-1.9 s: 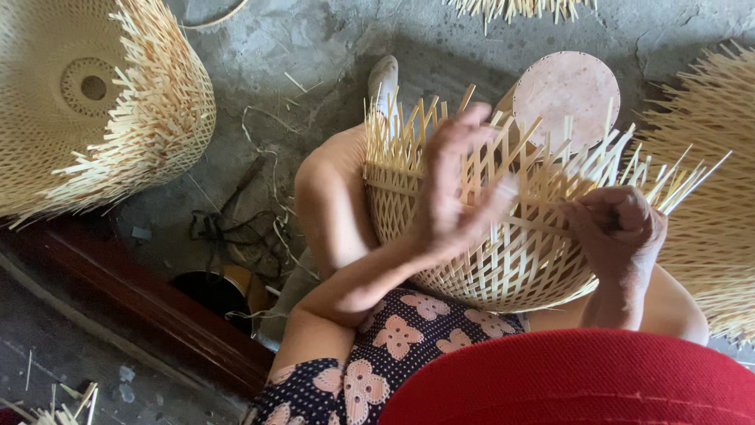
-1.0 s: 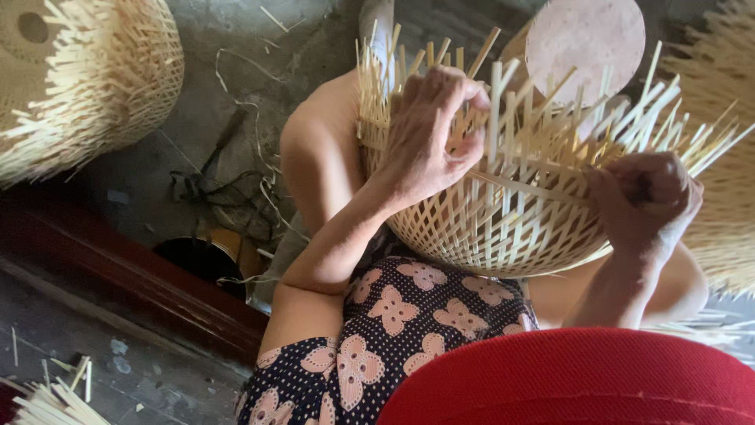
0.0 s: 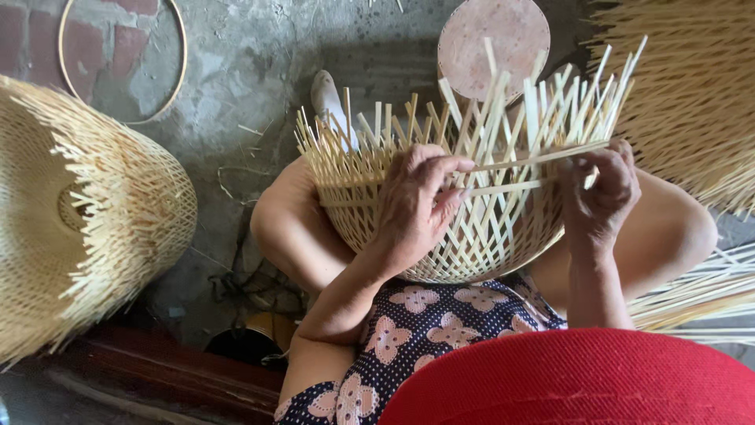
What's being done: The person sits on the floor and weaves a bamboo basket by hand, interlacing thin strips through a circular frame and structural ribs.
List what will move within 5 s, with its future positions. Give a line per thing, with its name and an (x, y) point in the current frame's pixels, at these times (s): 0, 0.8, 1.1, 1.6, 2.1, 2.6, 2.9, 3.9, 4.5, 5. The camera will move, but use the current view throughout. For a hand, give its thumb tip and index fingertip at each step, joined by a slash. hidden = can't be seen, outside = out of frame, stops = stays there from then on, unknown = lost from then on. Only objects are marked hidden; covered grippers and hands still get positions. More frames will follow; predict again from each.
partly woven bamboo basket: (460, 195) (481, 193) (479, 195) (487, 197) (485, 194) (485, 195) (487, 196) (464, 197) stops
thin bamboo weaving strip: (531, 159) (550, 156) (553, 167) (560, 165) (552, 202) (554, 182) (557, 168) (539, 156) (529, 175) (529, 185)
left hand: (469, 190)/(463, 163) (490, 185)/(488, 150) (503, 190)/(501, 166) (493, 187)/(495, 156) (476, 178)/(499, 175) (488, 175)/(498, 120) (498, 182)/(494, 120) (469, 207)/(449, 157) (459, 196)/(456, 167) (458, 194)/(449, 172)
right hand: (566, 157)/(574, 161) (524, 153)/(526, 130) (522, 183)/(517, 161) (580, 176)/(557, 155) (493, 177)/(502, 161) (530, 168)/(541, 173) (552, 159)/(554, 150) (525, 163)/(533, 157) (492, 170)/(495, 137) (475, 176)/(483, 154)

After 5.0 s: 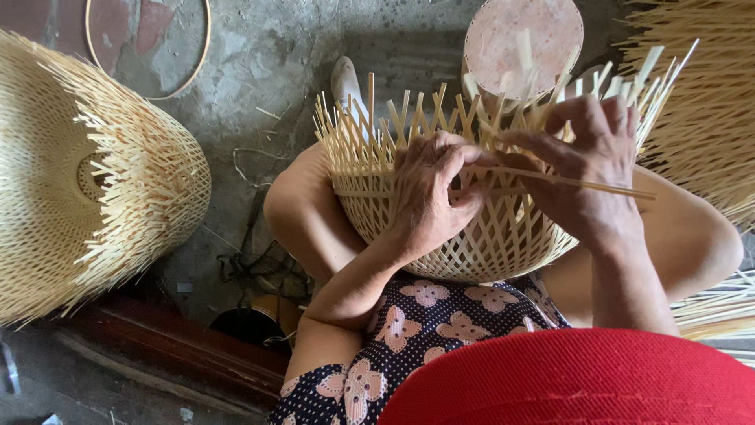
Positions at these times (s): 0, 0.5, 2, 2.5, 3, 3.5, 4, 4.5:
thin bamboo weaving strip: (554, 179) (552, 191) (523, 162) (519, 163) (522, 160) (521, 164) (514, 161) (513, 165)
left hand: (480, 186)/(473, 162) (493, 184)/(476, 170) (498, 145)/(487, 138) (498, 238)/(487, 192) (492, 233)/(481, 190) (494, 204)/(468, 152) (465, 166)/(454, 170) (476, 138)/(468, 130)
right hand: (500, 167)/(509, 145) (495, 169)/(501, 162) (538, 158)/(539, 155) (529, 185)/(522, 169) (538, 166)/(545, 159) (538, 165)/(553, 164) (532, 161)/(547, 161) (527, 166)/(539, 160)

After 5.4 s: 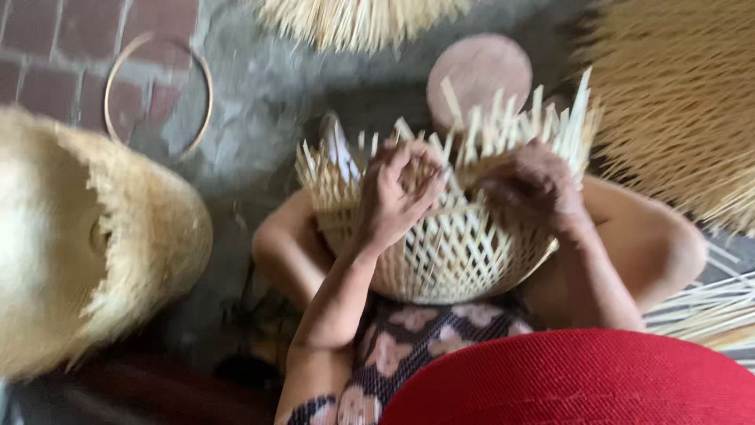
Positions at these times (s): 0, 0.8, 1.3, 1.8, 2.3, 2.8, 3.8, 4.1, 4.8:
partly woven bamboo basket: (446, 213) (444, 212) (458, 206) (464, 199) (464, 205) (459, 206) (458, 205) (461, 198) (470, 199)
thin bamboo weaving strip: (470, 187) (470, 185) (513, 170) (521, 172) (519, 186) (509, 186) (517, 175) stops
left hand: (439, 168)/(431, 162) (448, 169)/(440, 151) (467, 197)/(465, 165) (468, 189)/(474, 171) (469, 191)/(472, 175) (467, 190)/(470, 174) (475, 193)/(477, 170) (475, 190)/(477, 164) (475, 190)/(473, 169)
right hand: (482, 184)/(489, 178) (481, 183)/(486, 177) (535, 173)/(551, 160) (517, 238)/(524, 213) (504, 190)/(505, 160) (491, 195)/(490, 173) (501, 178)/(512, 148) (544, 239)/(547, 191) (549, 234)/(556, 222)

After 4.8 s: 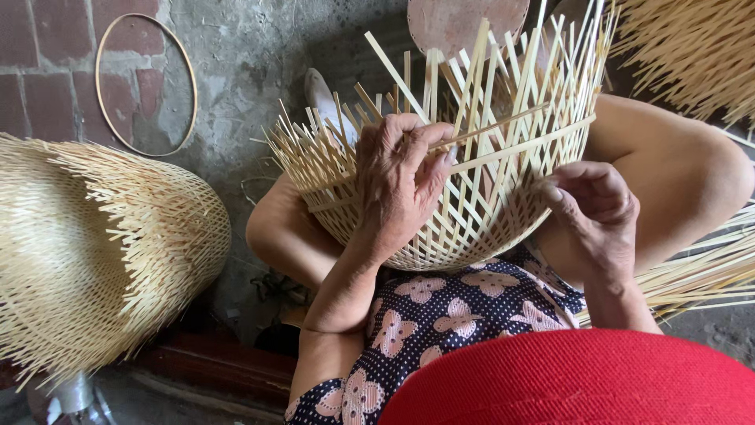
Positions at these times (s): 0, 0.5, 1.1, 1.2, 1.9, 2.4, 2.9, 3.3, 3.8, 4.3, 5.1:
partly woven bamboo basket: (446, 168) (444, 163) (445, 165) (441, 167) (430, 171) (435, 167) (441, 158) (437, 156) (445, 157) (448, 163) (451, 168)
thin bamboo weaving strip: (495, 124) (485, 122) (486, 112) (487, 115) (482, 108) (467, 115) (485, 115) (479, 115) (475, 111) (479, 117) (470, 124)
left hand: (452, 155)/(444, 133) (446, 151)/(435, 129) (445, 144)/(436, 123) (445, 146)/(436, 122) (440, 138)/(427, 123) (429, 139)/(415, 126) (439, 139)/(427, 126) (437, 137)/(422, 123) (434, 138)/(422, 127) (437, 143)/(422, 130) (434, 144)/(421, 133)
right hand: (551, 190)/(557, 175) (504, 203)/(516, 202) (511, 211)/(519, 183) (515, 213)/(528, 181) (511, 202)/(513, 176) (500, 209)/(504, 181) (545, 184)/(555, 180) (508, 259)/(502, 210) (509, 257)/(495, 213) (543, 135)/(546, 125) (489, 126)/(483, 91)

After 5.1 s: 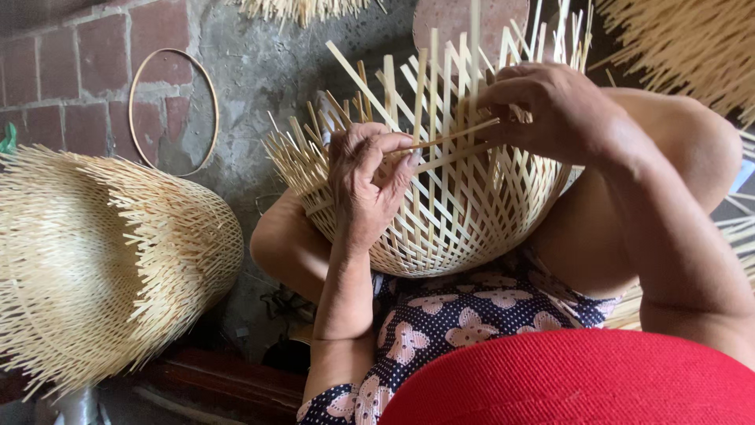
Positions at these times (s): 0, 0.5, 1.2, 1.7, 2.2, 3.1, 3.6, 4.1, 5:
partly woven bamboo basket: (436, 177) (435, 177) (432, 177) (430, 180) (427, 182) (433, 180) (435, 182) (425, 187) (418, 188)
right hand: (470, 137)/(461, 106) (453, 141)/(445, 119) (492, 120)/(490, 113) (461, 146)/(462, 119) (452, 145)/(448, 125) (468, 150)/(464, 134) (471, 155)/(471, 138) (474, 159)/(472, 141) (470, 154)/(467, 141)

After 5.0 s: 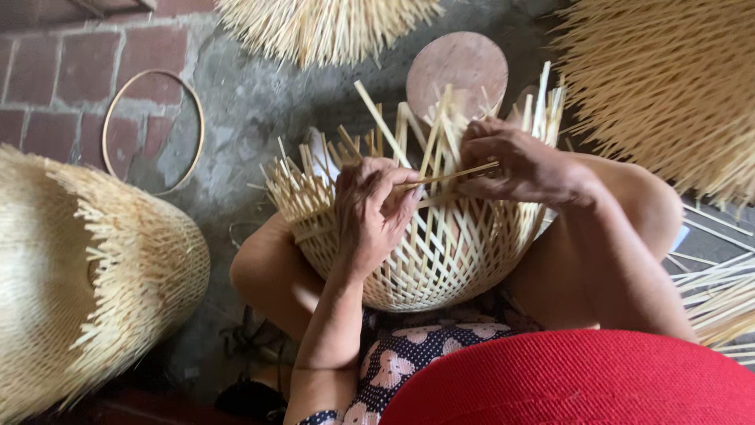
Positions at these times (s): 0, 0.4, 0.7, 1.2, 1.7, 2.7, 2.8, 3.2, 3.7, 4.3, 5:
partly woven bamboo basket: (415, 218) (415, 216) (421, 215) (419, 226) (412, 216) (389, 239) (391, 239) (394, 236) (408, 221) (414, 221) (417, 224)
thin bamboo weaving strip: (454, 175) (447, 177) (458, 173) (447, 182) (457, 174) (451, 189) (453, 187) (459, 181) (433, 183) (432, 182) (426, 185)
left hand: (421, 190)/(413, 178) (422, 189)/(412, 179) (423, 189)/(416, 176) (422, 191)/(414, 181) (418, 189)/(409, 179) (418, 202)/(409, 192) (418, 202)/(410, 192) (426, 198)/(417, 187) (414, 192)/(406, 180) (431, 193)/(418, 171) (431, 189)/(416, 157)
right hand: (464, 193)/(459, 182) (478, 171)/(471, 164) (457, 190)/(450, 160) (433, 193)/(432, 170) (471, 139)/(459, 149) (466, 180)/(456, 164) (462, 178)/(458, 165) (453, 176)/(456, 159) (456, 180)/(456, 160) (446, 180)/(446, 172) (464, 170)/(455, 161)

